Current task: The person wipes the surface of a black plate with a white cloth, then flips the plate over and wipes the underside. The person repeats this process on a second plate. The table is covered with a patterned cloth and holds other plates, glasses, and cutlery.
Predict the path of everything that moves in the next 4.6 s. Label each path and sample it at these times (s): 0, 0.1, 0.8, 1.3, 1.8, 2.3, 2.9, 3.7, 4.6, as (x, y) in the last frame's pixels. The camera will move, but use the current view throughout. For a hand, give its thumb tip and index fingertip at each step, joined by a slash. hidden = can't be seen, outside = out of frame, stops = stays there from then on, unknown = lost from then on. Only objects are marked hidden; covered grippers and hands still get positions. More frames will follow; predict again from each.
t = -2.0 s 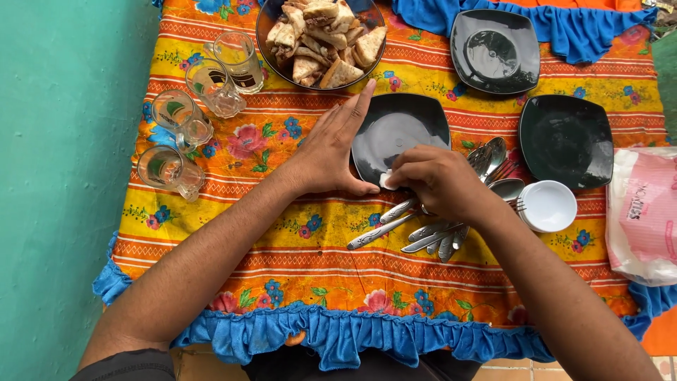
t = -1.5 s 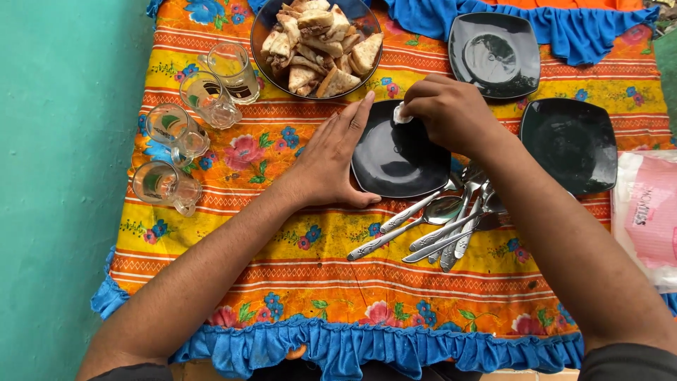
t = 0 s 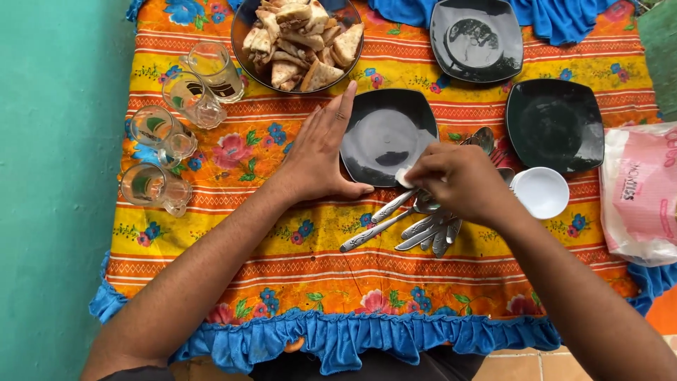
crumpled white wiping cloth: (404, 177) (412, 154) (366, 106) (342, 155) (355, 180) (399, 176) (356, 111) (417, 143) (409, 119)
right hand: (418, 181)/(410, 183) (426, 157)/(416, 157) (377, 113)/(367, 110) (348, 150)/(337, 153) (372, 176)/(359, 188) (413, 174)/(402, 187) (371, 102)/(358, 111) (432, 139)/(420, 148) (419, 128)/(414, 130)

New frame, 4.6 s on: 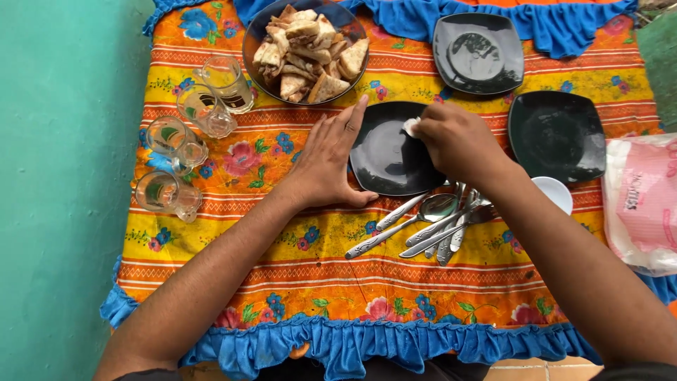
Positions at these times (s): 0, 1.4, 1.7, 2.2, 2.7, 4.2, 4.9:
crumpled white wiping cloth: (411, 127) (362, 164) (388, 191) (401, 111) (354, 144) (402, 126) (414, 200)
right hand: (421, 135)/(417, 138) (374, 165)/(363, 172) (401, 190)/(390, 197) (411, 119)/(405, 114) (364, 144)/(352, 147) (415, 121)/(408, 129) (422, 203)/(409, 202)

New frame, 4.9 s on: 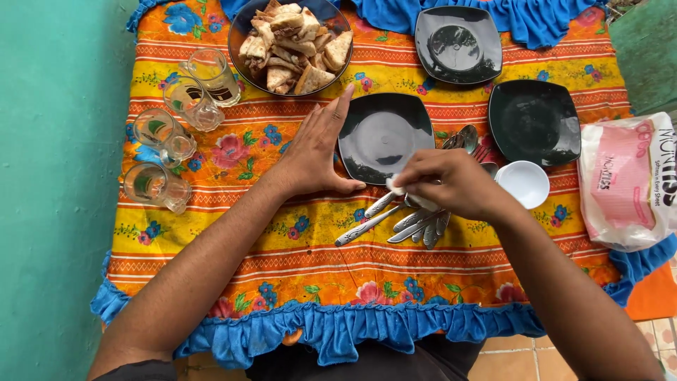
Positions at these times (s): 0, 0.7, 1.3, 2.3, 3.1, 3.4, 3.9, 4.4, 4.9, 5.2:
black square plate: (385, 139) (399, 123) (463, 53) (458, 51) (464, 41) stops
black square plate: (534, 123) (534, 123) (534, 123) (534, 123) (550, 119) (551, 121) (526, 87) (388, 135) (361, 136) (364, 139)
crumpled white wiping cloth: (400, 187) (443, 208) (443, 208) (443, 208) (443, 208) (443, 208) (443, 208) (443, 208) (431, 207) (441, 200)
left hand: (366, 190)/(353, 88) (377, 181)/(352, 69) (441, 102)/outside (435, 98)/outside (523, 110)/(515, 60) (525, 113)/(513, 72) (496, 78)/(472, 22) (375, 160)/(352, 84) (351, 201)/(330, 92) (353, 202)/(333, 93)
right hand: (407, 190)/(395, 189) (454, 133)/(448, 109) (500, 65)/(511, 46) (489, 73)/(498, 50) (572, 133)/(573, 109) (569, 135)/(569, 111) (556, 113)/(557, 83) (434, 139)/(424, 114) (423, 215)/(415, 187) (428, 191)/(427, 188)

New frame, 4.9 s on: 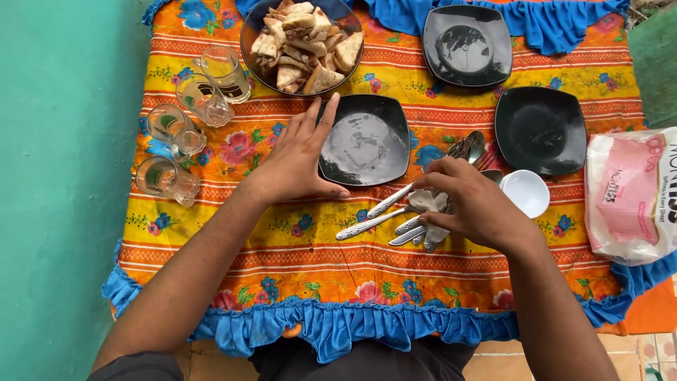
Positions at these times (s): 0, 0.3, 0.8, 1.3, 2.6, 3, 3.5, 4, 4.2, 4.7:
black square plate: (364, 140) (363, 143) (378, 147) (379, 147) (355, 147) (350, 148) (357, 147) (358, 148) (361, 146) (366, 146)
crumpled white wiping cloth: (429, 212) (439, 205) (435, 148) (438, 157) (428, 138) (410, 110) (398, 147) (393, 117) (407, 156) (390, 112)
left hand: (352, 202)/(337, 95) (354, 203)/(339, 96) (347, 201)/(341, 100) (342, 189)/(341, 101) (348, 190)/(338, 103) (370, 198)/(364, 112) stops
right hand: (422, 219)/(415, 191) (428, 196)/(427, 192) (446, 149)/(426, 133) (434, 158)/(420, 137) (413, 135)/(414, 133) (430, 112)/(410, 99) (409, 151)/(408, 156) (408, 119)/(401, 124) (422, 160)/(415, 166) (404, 112)/(397, 119)

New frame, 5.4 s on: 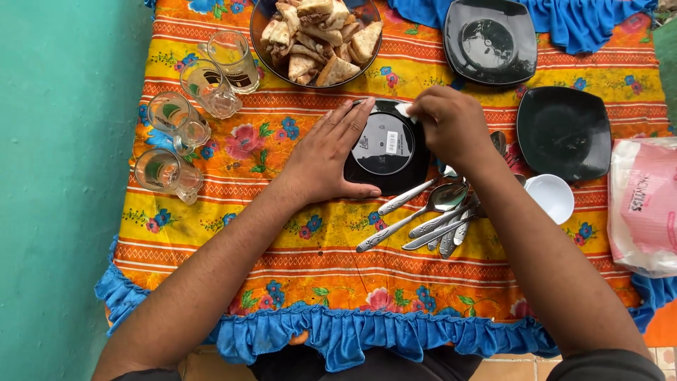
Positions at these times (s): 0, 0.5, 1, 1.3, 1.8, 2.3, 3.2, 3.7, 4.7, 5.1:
crumpled white wiping cloth: (405, 110) (419, 128) (419, 136) (420, 138) (415, 157) (425, 122) (411, 130) (407, 110) (411, 144) (413, 119)
right hand: (418, 110)/(410, 117) (433, 132)/(428, 134) (433, 140)/(430, 146) (436, 144)/(431, 148) (428, 163)/(424, 173) (426, 107)/(419, 91) (416, 140)/(411, 141) (410, 117)/(411, 117) (413, 153)/(411, 156) (415, 128)/(418, 127)

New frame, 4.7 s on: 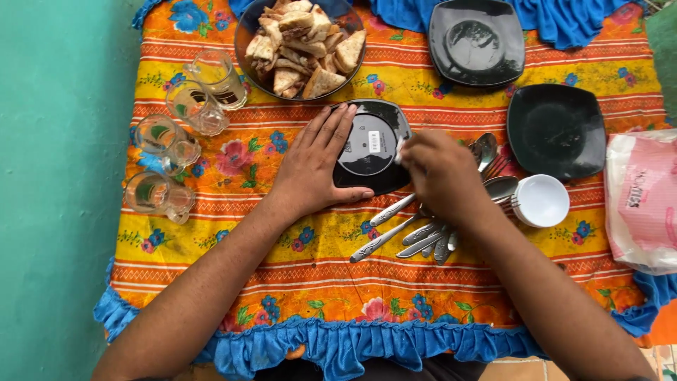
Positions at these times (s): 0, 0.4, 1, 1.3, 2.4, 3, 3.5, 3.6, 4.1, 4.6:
crumpled white wiping cloth: (401, 151) (402, 126) (402, 131) (399, 154) (400, 148) (401, 166) (411, 150) (409, 160) (411, 139) (420, 126)
left hand: (372, 196)/(354, 110) (371, 198)/(356, 109) (370, 199)/(361, 110) (371, 201)/(360, 111) (372, 198)/(355, 111) (373, 203)/(359, 111) (376, 206)/(365, 112) (377, 205)/(363, 112) (366, 211)/(358, 112) (375, 212)/(363, 111)
right hand: (403, 159)/(402, 163) (404, 135)/(407, 134) (409, 142)/(409, 140) (407, 158)/(406, 154) (411, 159)/(409, 159) (409, 170)/(407, 177) (416, 160)/(419, 161) (415, 169)/(418, 173) (419, 147)/(420, 151) (426, 137)/(426, 137)

